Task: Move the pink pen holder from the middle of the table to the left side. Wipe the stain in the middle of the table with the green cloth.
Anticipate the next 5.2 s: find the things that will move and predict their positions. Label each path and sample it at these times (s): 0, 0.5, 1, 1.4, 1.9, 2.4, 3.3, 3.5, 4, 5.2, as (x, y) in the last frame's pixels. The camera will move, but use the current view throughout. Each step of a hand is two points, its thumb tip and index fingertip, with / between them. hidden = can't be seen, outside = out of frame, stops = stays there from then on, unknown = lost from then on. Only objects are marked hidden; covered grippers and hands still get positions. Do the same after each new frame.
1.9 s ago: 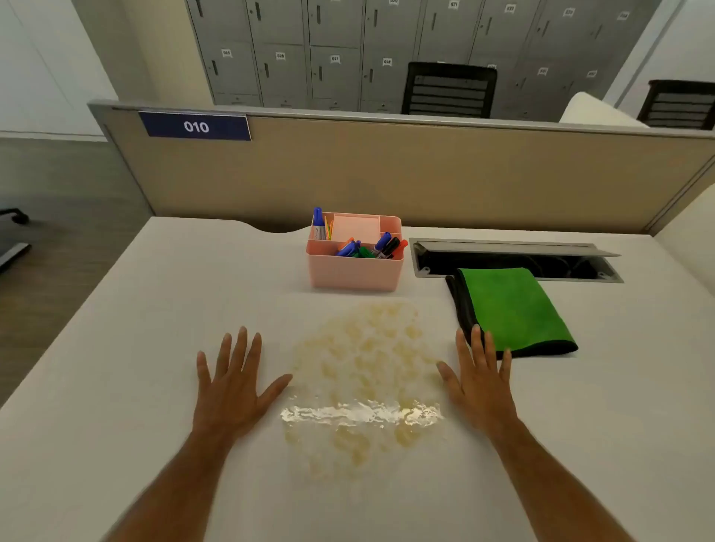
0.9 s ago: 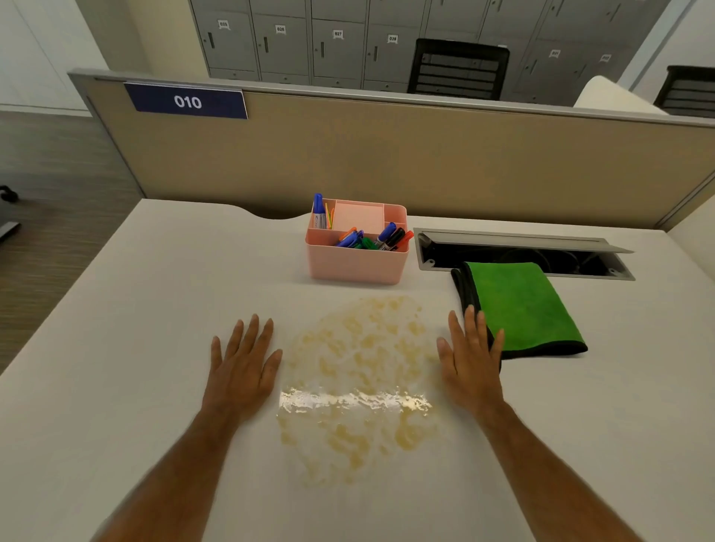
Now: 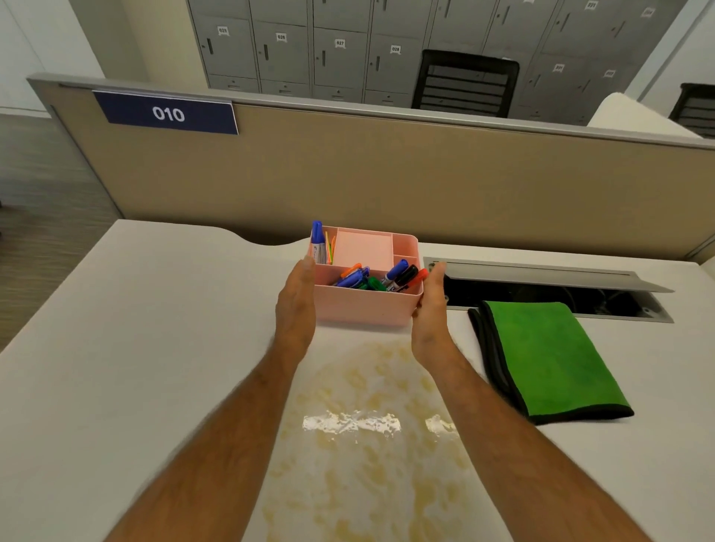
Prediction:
pink pen holder: (364, 282) (325, 269) (239, 262) (209, 266) stops
green cloth with black trim: (547, 360) (547, 360) (547, 360) (547, 360) (547, 360) (547, 360) (550, 357) (550, 357) (446, 333) (459, 360)
left hand: (309, 258)/(323, 259) (257, 239)/(277, 247) (144, 226)/(174, 239) (109, 232)/(141, 245) (117, 246)/(138, 255) (214, 320)/(179, 303) (275, 410)/(255, 364) stops
right hand: (434, 266)/(395, 270) (392, 246)/(351, 250) (288, 229)/(258, 239) (242, 238)/(236, 243) (275, 252)/(269, 250) (332, 274)/(345, 268) (494, 352)/(511, 340) (505, 350)/(507, 342) (470, 362)/(471, 348) (410, 351)/(412, 317)

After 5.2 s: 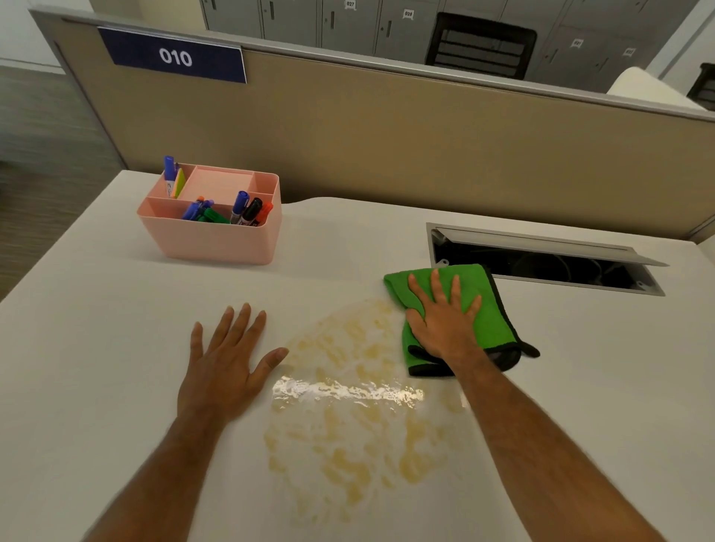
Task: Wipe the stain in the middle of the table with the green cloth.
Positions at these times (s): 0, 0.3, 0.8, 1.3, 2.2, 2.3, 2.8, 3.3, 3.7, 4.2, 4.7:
green cloth with black trim: (456, 320) (452, 331) (470, 391) (462, 456) (428, 322) (424, 317) (410, 346) (415, 413) (417, 489) (400, 490) (395, 415)
left hand: (277, 349)/(260, 311) (276, 349)/(259, 311) (276, 351)/(259, 312) (277, 351)/(260, 313) (276, 350)/(260, 311) (275, 350)/(259, 310) (273, 353)/(259, 312) (265, 383)/(251, 334) (254, 397)/(245, 343) (255, 374)/(248, 345) (250, 374)/(244, 328)
right hand: (409, 308)/(413, 277) (412, 328)/(406, 292) (424, 390)/(419, 342) (404, 424)/(431, 380) (381, 307)/(393, 274) (378, 307)/(383, 273) (370, 353)/(359, 313) (369, 413)/(361, 361) (357, 473)/(367, 410) (342, 439)/(386, 396) (348, 374)/(386, 342)

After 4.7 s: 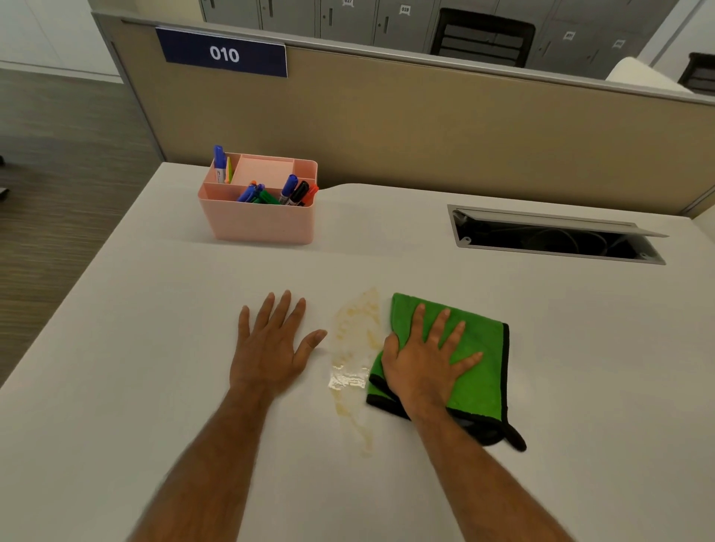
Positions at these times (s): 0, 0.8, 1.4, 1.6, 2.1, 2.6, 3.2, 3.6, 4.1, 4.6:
green cloth with black trim: (441, 365) (423, 299) (407, 320) (408, 338) (412, 390) (397, 426) (389, 366) (389, 323) (375, 297) (366, 334)
left hand: (317, 331)/(300, 298) (318, 329)/(299, 295) (317, 330)/(296, 297) (315, 333)/(296, 299) (284, 350)/(269, 313) (285, 336)/(271, 315) (278, 319)/(266, 292) stops
right hand: (395, 334)/(427, 306) (377, 290)/(386, 259) (366, 327)/(358, 290) (365, 347)/(355, 307) (359, 394)/(360, 343) (338, 404)/(370, 365) (344, 330)/(385, 307) (342, 292)/(379, 273) (338, 306)/(329, 272) (337, 357)/(309, 325)

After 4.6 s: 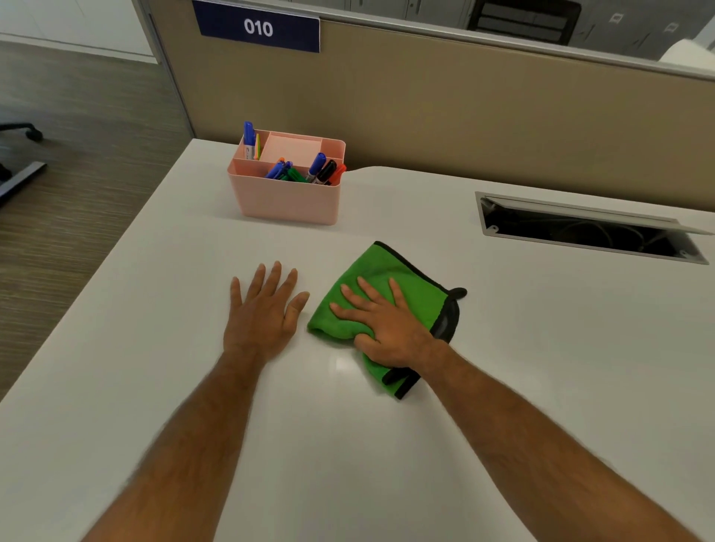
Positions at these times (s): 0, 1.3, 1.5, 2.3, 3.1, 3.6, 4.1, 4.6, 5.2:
green cloth with black trim: (388, 316) (429, 478) (415, 444) (403, 466) (369, 370) (401, 288) (482, 285) (490, 333) (376, 348)
left hand: (300, 296)/(291, 270) (317, 349)/(302, 315) (314, 347)/(302, 315) (318, 314)/(308, 289) (303, 250)/(300, 241) (319, 258)/(309, 243) (321, 258)/(311, 244) (322, 258)/(311, 244) (316, 255)/(308, 243)
right hand: (357, 336)/(331, 304) (433, 459)/(401, 433) (436, 399)/(415, 394) (320, 500)/(349, 381) (324, 415)/(306, 333) (346, 300)/(356, 248) (428, 277)/(450, 240) (427, 314)/(460, 273) (316, 369)/(331, 297)

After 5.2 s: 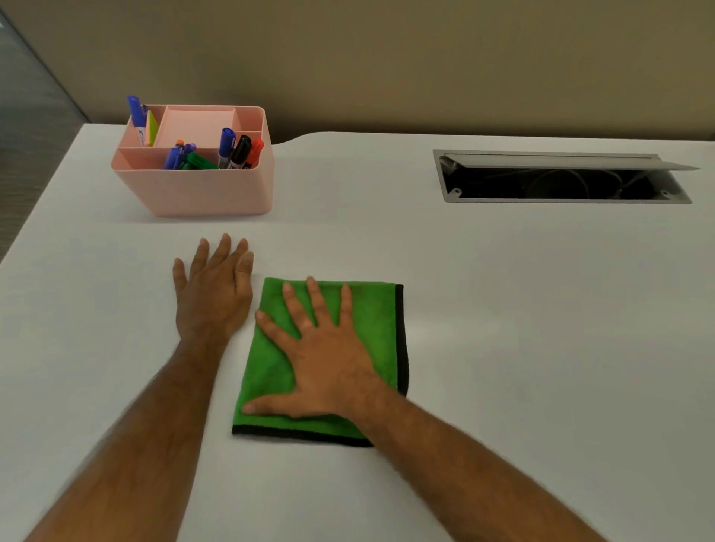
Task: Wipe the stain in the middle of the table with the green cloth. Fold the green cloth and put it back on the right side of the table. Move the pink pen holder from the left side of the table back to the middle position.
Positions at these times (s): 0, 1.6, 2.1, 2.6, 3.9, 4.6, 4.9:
green cloth with black trim: (324, 361) (354, 455) (398, 323) (430, 289) (538, 250) (549, 248) (549, 248)
left hand: (243, 258)/(237, 241) (255, 308)/(249, 283) (301, 282)/(340, 281) (380, 328)/(379, 266) (517, 254)/(483, 220) (423, 203)/(381, 180) (275, 167)/(249, 167)
right hand: (250, 402)/(264, 308) (282, 438)/(273, 389) unknown

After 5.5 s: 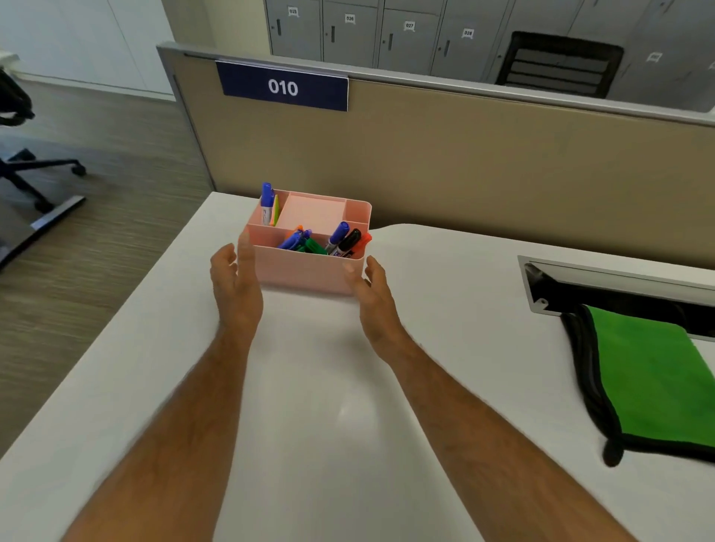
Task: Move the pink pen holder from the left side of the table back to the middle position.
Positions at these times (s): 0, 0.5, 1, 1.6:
pink pen holder: (306, 247) (319, 249) (420, 256) (469, 280)
left hand: (243, 234)/(243, 240) (259, 232)/(261, 236) (386, 246)/(375, 247) (449, 269)/(426, 267)
right hand: (346, 262)/(366, 256) (353, 261)/(364, 250) (494, 267)/(473, 261) (544, 296)/(532, 286)

